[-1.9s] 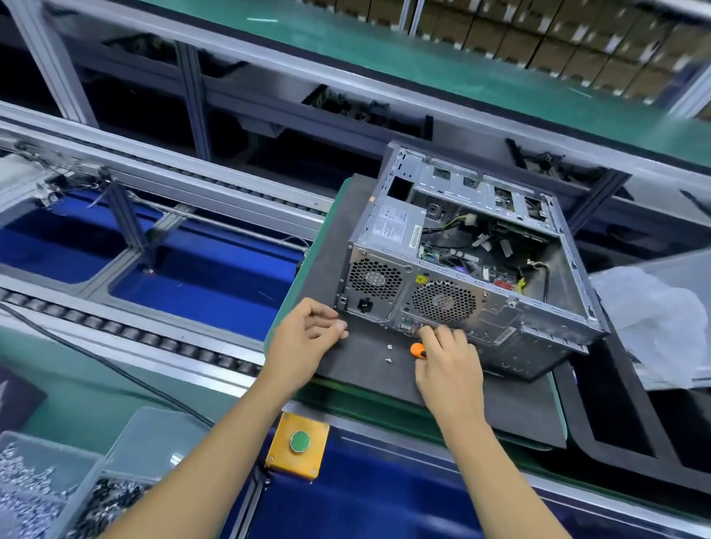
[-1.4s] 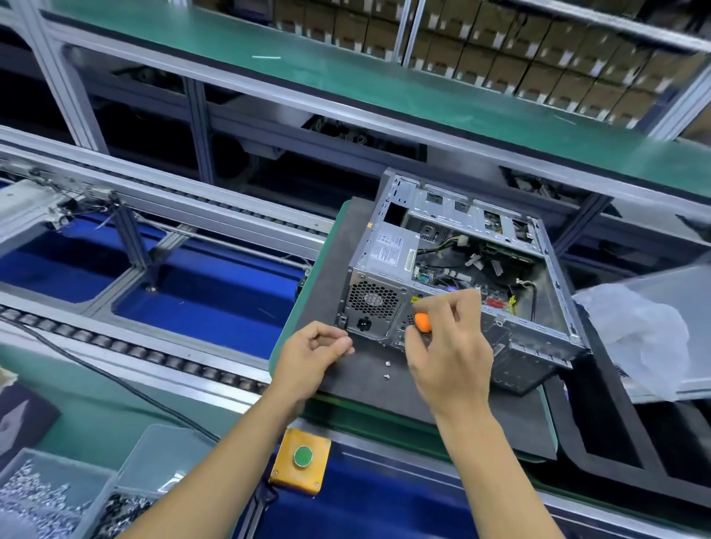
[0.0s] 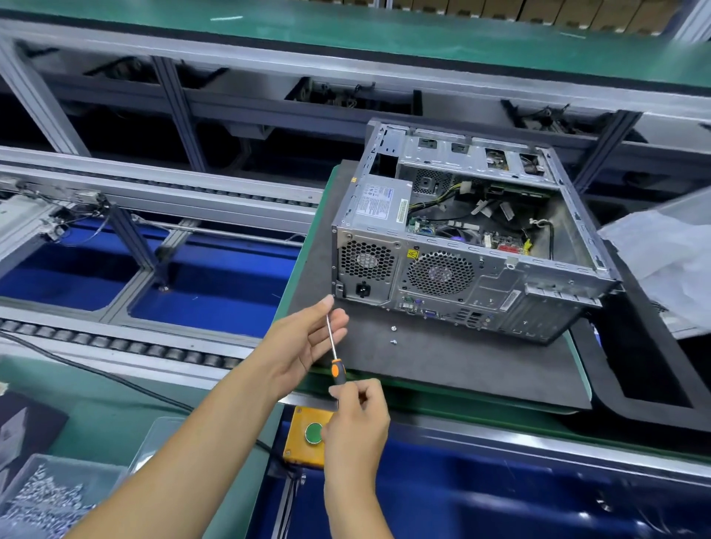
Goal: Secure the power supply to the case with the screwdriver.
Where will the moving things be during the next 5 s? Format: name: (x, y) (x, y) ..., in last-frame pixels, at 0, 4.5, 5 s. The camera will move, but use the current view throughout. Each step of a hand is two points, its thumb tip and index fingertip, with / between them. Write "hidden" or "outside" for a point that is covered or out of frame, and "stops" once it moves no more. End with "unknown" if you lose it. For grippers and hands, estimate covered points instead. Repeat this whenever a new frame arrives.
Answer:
orange and black screwdriver: (337, 368) (396, 305) (387, 301)
small silver screw: (328, 312) (397, 248) (395, 244)
left hand: (334, 299)/(339, 307) (420, 188)/(387, 200) (417, 186)/(395, 189)
right hand: (340, 390)/(339, 396) (386, 307)/(395, 322) (376, 293)/(375, 308)

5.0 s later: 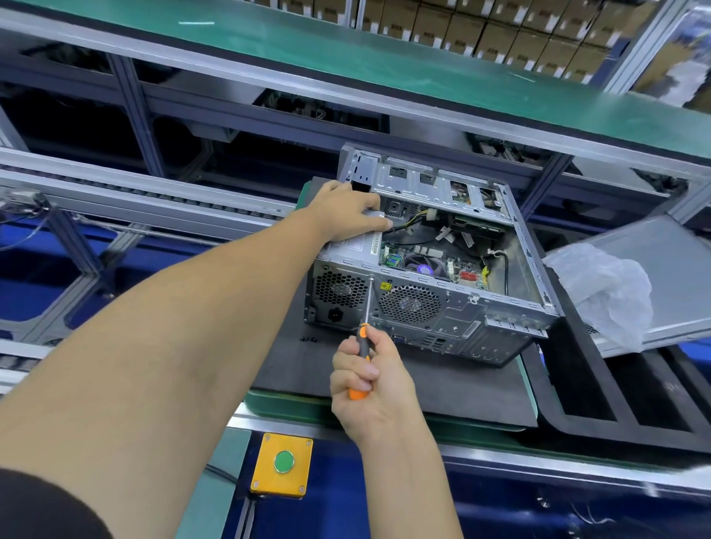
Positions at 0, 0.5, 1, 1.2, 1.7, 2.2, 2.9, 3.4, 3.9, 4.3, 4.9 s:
orange and black screwdriver: (363, 336) (365, 338) (350, 340) (360, 332) (351, 328) (355, 329) (361, 324) (360, 335) (364, 316) (367, 334) (363, 331)
left hand: (390, 218)/(368, 218) (365, 188)/(354, 184) (343, 320)/(353, 374) (354, 321)/(364, 363) (352, 321)/(357, 355) (357, 324)/(332, 344) (366, 327)/(347, 341) (346, 318)/(355, 340) (358, 307)/(350, 329) (360, 313)/(379, 324) (375, 324)/(370, 323)
right hand: (353, 327)/(352, 343) (358, 331)/(345, 336) (349, 325)/(347, 342) (382, 301)/(366, 315) (370, 233)/(380, 231) (376, 230)/(378, 232) (380, 229)/(376, 232) (380, 229)/(372, 232) stops

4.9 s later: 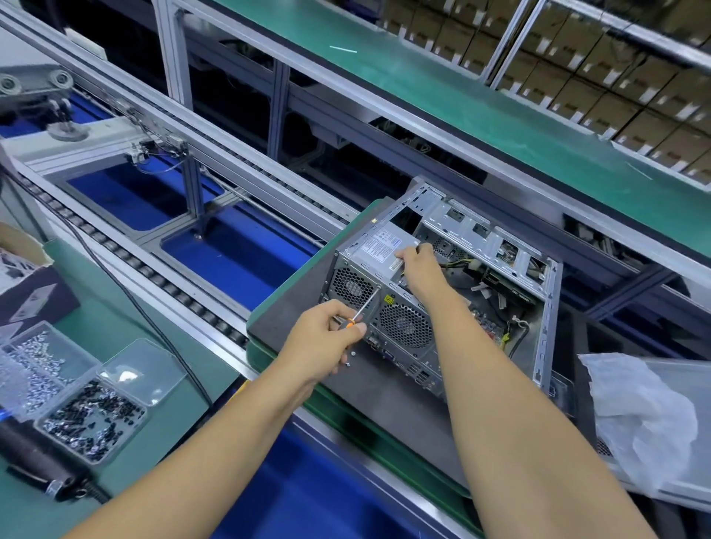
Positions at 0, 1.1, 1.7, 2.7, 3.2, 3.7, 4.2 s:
orange and black screwdriver: (350, 325) (353, 330) (358, 310) (352, 326) (340, 328) (355, 318) (352, 311)
left hand: (362, 323)/(359, 321) (360, 320)/(363, 327) (360, 308)/(362, 313) (362, 316)/(361, 323) (360, 316)/(360, 315) (356, 316)/(356, 311) (354, 310)/(349, 317)

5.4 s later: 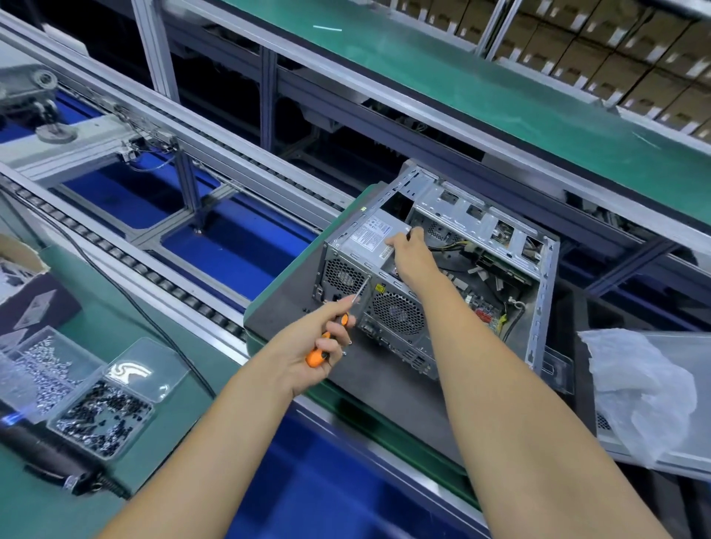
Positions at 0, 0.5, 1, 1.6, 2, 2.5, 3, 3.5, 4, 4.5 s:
orange and black screwdriver: (341, 322) (349, 304) (355, 294) (342, 319) (353, 298) (331, 323) (335, 320) (338, 315) (343, 311) (330, 320)
left hand: (356, 300)/(354, 308) (348, 305)/(353, 294) (342, 301)/(343, 304) (357, 299)/(358, 305) (348, 299)/(357, 296) (347, 310)/(338, 301) (342, 320)/(341, 344) (330, 311)/(317, 330) (345, 302)/(350, 319) (338, 305)/(338, 313)
right hand: (406, 245)/(385, 245) (400, 241)/(392, 243) (394, 238)/(396, 241) (399, 241)/(392, 241) (398, 237)/(406, 239) (360, 301)/(355, 320) (362, 293)/(343, 298) (389, 276)/(394, 262) stops

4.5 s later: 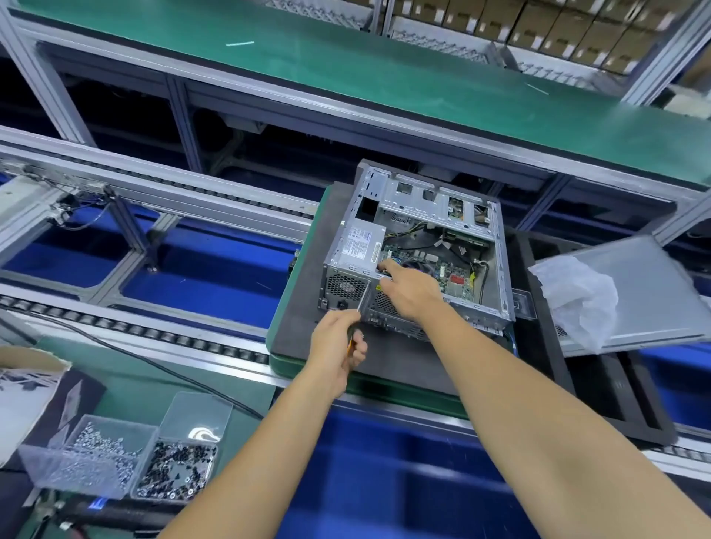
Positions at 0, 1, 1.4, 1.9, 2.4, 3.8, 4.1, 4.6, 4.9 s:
orange and black screwdriver: (353, 328) (360, 306) (367, 328) (357, 327) (359, 310) (401, 365) (395, 362) (365, 363) (351, 368)
small silver screw: hidden hidden hidden hidden hidden hidden (364, 324) (337, 326) (324, 328)
left hand: (356, 314)/(357, 320) (355, 312)/(348, 318) (365, 311)/(372, 316) (359, 313)/(361, 317) (357, 312)/(354, 320) (364, 335)/(361, 332) (358, 321)/(356, 323) (333, 320)/(334, 322) (321, 323)/(320, 323)
right hand: (386, 277)/(382, 264) (385, 278)/(381, 266) (386, 278)/(381, 266) (386, 278)/(381, 266) (387, 279)/(381, 268) (412, 388)/(417, 393) (411, 384)/(413, 389) (381, 385)/(384, 393) (364, 390)/(366, 399)

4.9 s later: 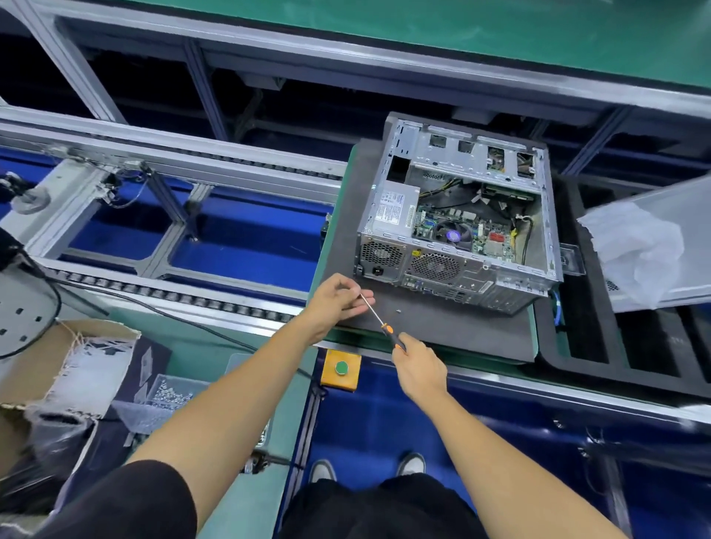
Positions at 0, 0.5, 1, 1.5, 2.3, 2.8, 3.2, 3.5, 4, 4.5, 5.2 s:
orange and black screwdriver: (389, 330) (367, 329) (356, 320) (356, 312) (355, 311) (350, 309) (356, 310) (353, 309) (357, 311) (371, 319) (421, 308)
small silver screw: (360, 293) (354, 290) (360, 283) (360, 278) (360, 276) (359, 273) (358, 271) (359, 269) (359, 270) (360, 271) hidden
left hand: (357, 288)/(357, 289) (350, 285)/(355, 288) (361, 276)/(361, 284) (360, 272)/(361, 279) (359, 271)/(361, 281) (357, 281)/(360, 284) (364, 283)/(359, 281) (368, 280)/(356, 278) (361, 271)/(361, 277) (350, 272)/(349, 275) (399, 299)/(393, 297)
right hand: (402, 351)/(405, 359) (372, 354)/(369, 362) (348, 352)/(353, 348) (348, 340)/(351, 338) (345, 338)/(348, 335) (339, 329)/(341, 330) (347, 326)/(356, 326) (346, 326)/(356, 323) (356, 327)/(356, 326) (375, 330)/(376, 335) (438, 340)/(436, 315)

